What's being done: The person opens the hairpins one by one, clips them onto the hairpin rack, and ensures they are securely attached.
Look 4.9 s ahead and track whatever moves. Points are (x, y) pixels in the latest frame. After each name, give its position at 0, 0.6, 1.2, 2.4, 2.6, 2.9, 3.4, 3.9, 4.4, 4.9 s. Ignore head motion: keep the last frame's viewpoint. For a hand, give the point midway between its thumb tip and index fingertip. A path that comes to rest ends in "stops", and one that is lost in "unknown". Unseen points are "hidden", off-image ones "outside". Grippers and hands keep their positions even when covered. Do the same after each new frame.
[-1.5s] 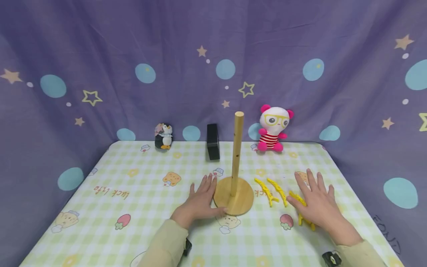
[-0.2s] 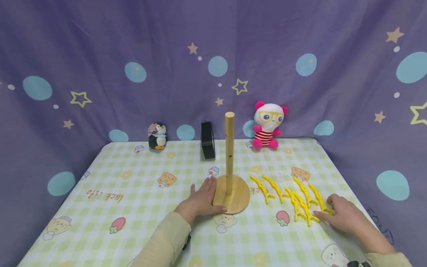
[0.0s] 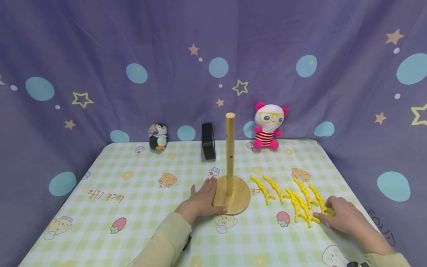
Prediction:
yellow hairpin: (319, 197) (320, 198) (319, 182) (264, 179) (255, 181) (243, 184) (232, 184) stops
right hand: (315, 210) (319, 210) (318, 191) (267, 184) (259, 185) (247, 186) (236, 186) (236, 185) (259, 188) (294, 190)

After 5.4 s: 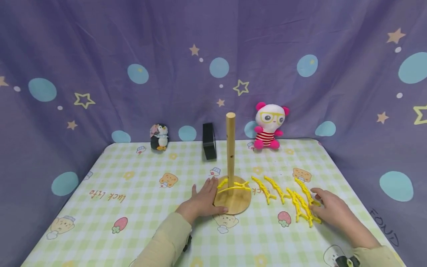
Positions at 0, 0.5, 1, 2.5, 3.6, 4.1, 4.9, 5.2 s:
yellow hairpin: (306, 191) (306, 191) (306, 191) (283, 171) (251, 176) (237, 182) (233, 185) (233, 185)
right hand: (305, 199) (306, 200) (305, 204) (283, 180) (256, 180) (243, 182) (238, 182) (248, 185)

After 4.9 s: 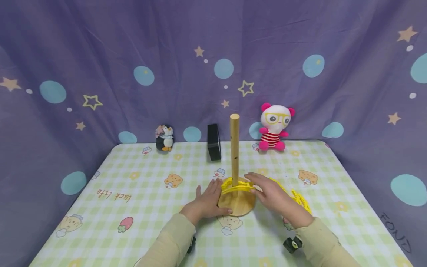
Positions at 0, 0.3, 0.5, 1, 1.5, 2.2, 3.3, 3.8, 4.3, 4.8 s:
yellow hairpin: (307, 210) (307, 210) (307, 210) (307, 210) (307, 210) (307, 209) (308, 203) (295, 182) (268, 178) (253, 177)
right hand: (243, 184) (253, 186) (263, 188) (287, 194) (300, 205) (303, 224) (306, 214) (295, 191) (274, 183) (257, 180)

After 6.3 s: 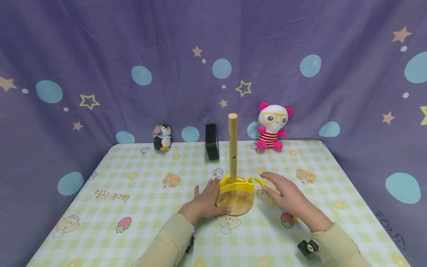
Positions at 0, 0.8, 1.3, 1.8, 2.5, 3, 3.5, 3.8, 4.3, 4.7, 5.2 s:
yellow hairpin: (296, 203) (296, 203) (296, 203) (296, 202) (297, 190) (287, 174) (263, 173) (251, 175) (237, 177) (236, 179) (237, 181)
right hand: (257, 182) (284, 191) (290, 209) (290, 217) (297, 198) (288, 179) (269, 177) (254, 177) (242, 178) (241, 179) (244, 176)

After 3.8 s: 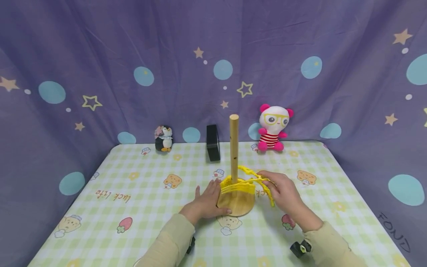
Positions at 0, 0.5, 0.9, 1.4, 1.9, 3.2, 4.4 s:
yellow hairpin: (252, 176) (238, 177) (237, 180) stops
right hand: (255, 178) (242, 179) (242, 180) (245, 177) (265, 181) (279, 199) (283, 191)

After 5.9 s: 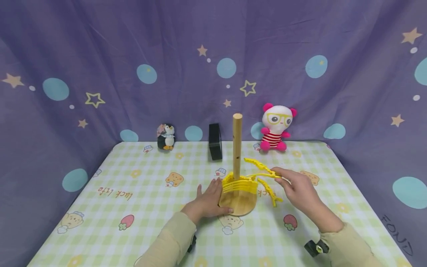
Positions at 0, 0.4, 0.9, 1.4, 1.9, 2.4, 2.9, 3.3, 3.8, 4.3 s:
yellow hairpin: (262, 170) (246, 172) (238, 175) (239, 178) stops
yellow hairpin: (270, 191) (270, 191) (270, 191) (270, 191) (270, 191) (270, 191) (270, 190) (269, 190) (270, 189) (271, 176)
right hand: (268, 175) (254, 175) (244, 177) (250, 176) (267, 182) (267, 196) (267, 203) (268, 204) (269, 202) (272, 184)

